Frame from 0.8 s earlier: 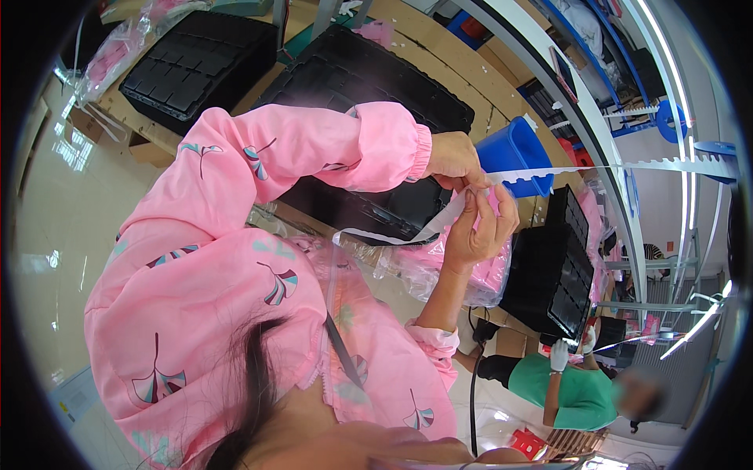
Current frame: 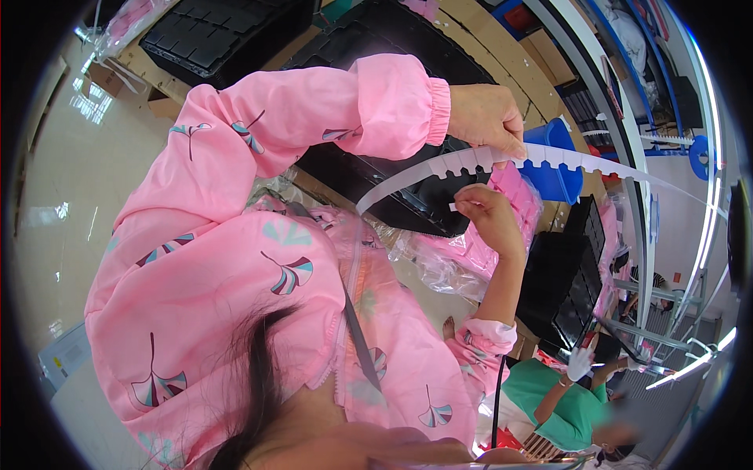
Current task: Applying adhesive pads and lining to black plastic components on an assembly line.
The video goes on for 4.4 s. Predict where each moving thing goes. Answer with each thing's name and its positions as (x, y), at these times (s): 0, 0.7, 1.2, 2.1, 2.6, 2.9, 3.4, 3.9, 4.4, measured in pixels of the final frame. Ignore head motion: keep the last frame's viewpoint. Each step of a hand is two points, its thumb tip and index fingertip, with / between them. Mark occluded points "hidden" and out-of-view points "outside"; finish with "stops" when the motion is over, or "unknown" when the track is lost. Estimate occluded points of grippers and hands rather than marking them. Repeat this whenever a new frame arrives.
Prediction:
long white notched adhesive backing strip: (500, 154) (500, 153) (518, 161) (514, 153) (519, 104) (517, 98) (517, 96) (517, 119) (525, 150)
left hand: (520, 157)/(508, 159) (522, 157)/(509, 152) (519, 165)/(507, 152) (522, 154)/(504, 151) (523, 104)/(509, 105) (523, 98)/(507, 99) (521, 97)/(505, 98) (522, 117)/(507, 116) (529, 153)/(519, 146)
right hand: (462, 207)/(459, 203) (447, 200)/(450, 195) (496, 186)/(515, 181) (494, 164)/(499, 166) (517, 115)/(517, 113) (502, 101)/(499, 99) (495, 102)/(492, 100) (518, 125)/(522, 120) (487, 163)/(503, 159)

